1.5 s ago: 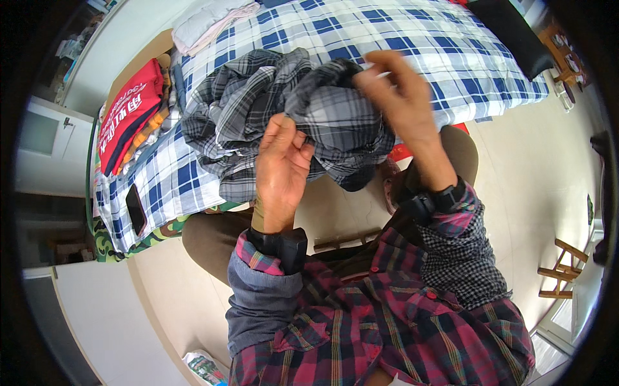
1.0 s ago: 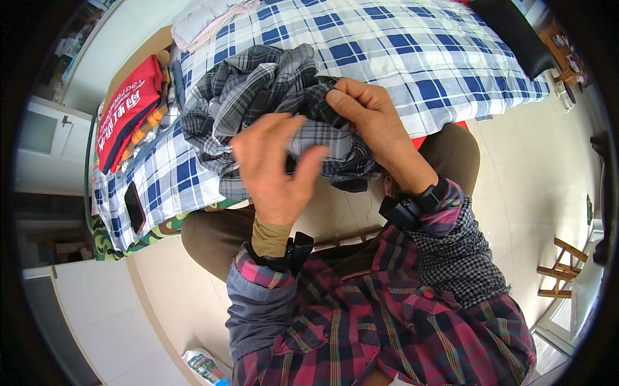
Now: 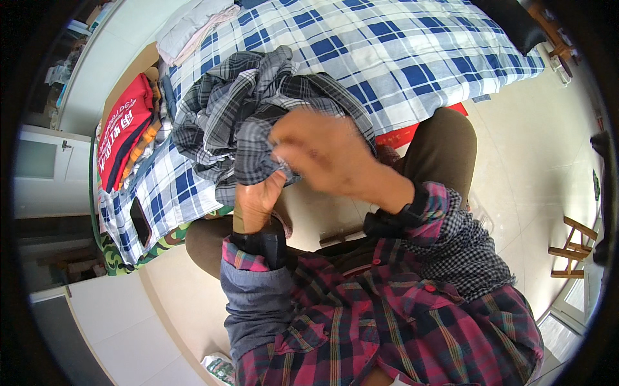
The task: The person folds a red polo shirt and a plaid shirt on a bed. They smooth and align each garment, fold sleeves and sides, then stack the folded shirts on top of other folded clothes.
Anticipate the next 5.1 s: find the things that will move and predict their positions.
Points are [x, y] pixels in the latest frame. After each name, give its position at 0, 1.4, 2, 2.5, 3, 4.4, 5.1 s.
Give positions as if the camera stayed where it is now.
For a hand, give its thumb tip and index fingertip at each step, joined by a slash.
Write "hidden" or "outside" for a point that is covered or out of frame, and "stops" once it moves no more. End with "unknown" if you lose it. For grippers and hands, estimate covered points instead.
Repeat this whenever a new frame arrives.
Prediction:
gray and black plaid shirt: [263, 111] [275, 101] [234, 70] [240, 114] [262, 118] [195, 83] [271, 75]
left hand: [276, 165]/[270, 142] [201, 162]/[196, 148] [135, 156]/[137, 140] [115, 146]/[121, 135] [198, 216]/[193, 203] unknown
right hand: [286, 160]/[285, 138] [374, 82]/[366, 63] [340, 14]/[340, 13] [358, 124]/[332, 76] [404, 119]/[387, 101] unknown

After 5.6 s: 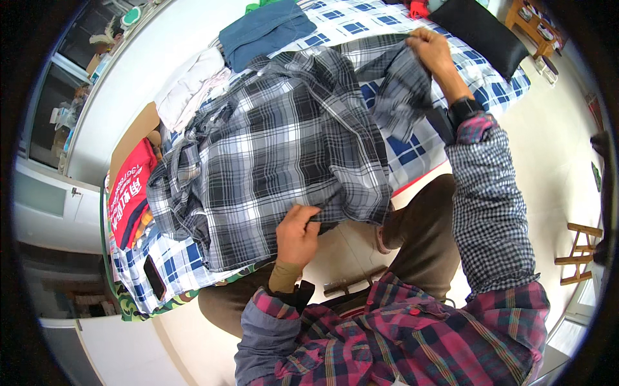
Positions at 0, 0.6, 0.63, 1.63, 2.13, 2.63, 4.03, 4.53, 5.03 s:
gray and black plaid shirt: [280, 150] [278, 158] [279, 157] [293, 169] [274, 173] [270, 172] [288, 176] [283, 173] [290, 183]
left hand: [316, 222]/[316, 211] [354, 231]/[348, 210] [354, 227]/[348, 210] [302, 243]/[306, 227] [219, 237]/[183, 228] [216, 266]/[207, 259] [195, 293]/[192, 291] [200, 290]/[191, 277] [214, 289]/[206, 275]
right hand: [407, 42]/[405, 36] [365, 198]/[363, 182] [362, 200]/[358, 186] [422, 83]/[414, 68] [389, 196]/[381, 166] [284, 209]/[266, 188] [289, 233]/[280, 231] [250, 158]/[249, 155] [225, 95]/[223, 94]

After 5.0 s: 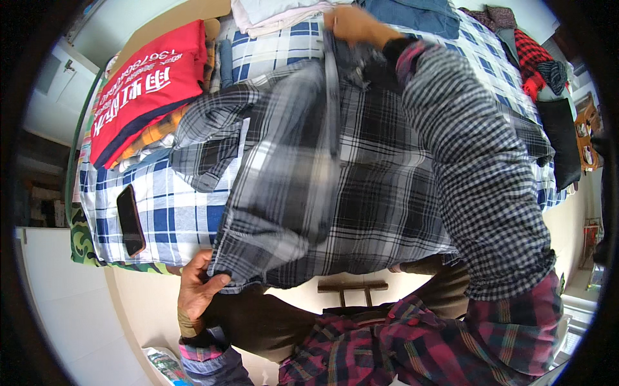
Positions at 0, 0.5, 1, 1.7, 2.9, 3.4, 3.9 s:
gray and black plaid shirt: [348, 164] [343, 158] [350, 155] [365, 152] [365, 152] [369, 148] [375, 147]
left hand: [229, 275]/[217, 249] [204, 249]/[202, 238] [180, 245]/[177, 233] [187, 241]/[188, 219] [278, 116]/[294, 90] [333, 255]/[342, 238] [326, 267]/[326, 262]
right hand: [333, 28]/[329, 24] [330, 47]/[327, 40] [335, 281]/[320, 267] [415, 246]/[409, 229] [457, 77]/[455, 66] [477, 223]/[493, 202] [498, 214]/[491, 210]

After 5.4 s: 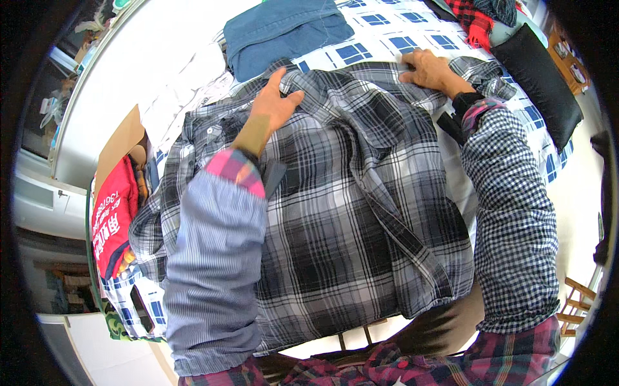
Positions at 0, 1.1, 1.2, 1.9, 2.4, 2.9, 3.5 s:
gray and black plaid shirt: [314, 198] [311, 209] [304, 210] [293, 224] [316, 243] [304, 239] [236, 299]
left hand: [299, 92]/[289, 84] [342, 277]/[337, 243] [339, 268]/[336, 236] [381, 300]/[385, 279] [386, 305]/[387, 293] [366, 302]/[357, 309] [226, 312]/[228, 294]
right hand: [401, 75]/[401, 56] [424, 284]/[436, 254] [421, 288]/[428, 272] [404, 316]/[400, 297] [466, 267]/[472, 269] [478, 258]/[483, 252] [363, 282]/[357, 268]

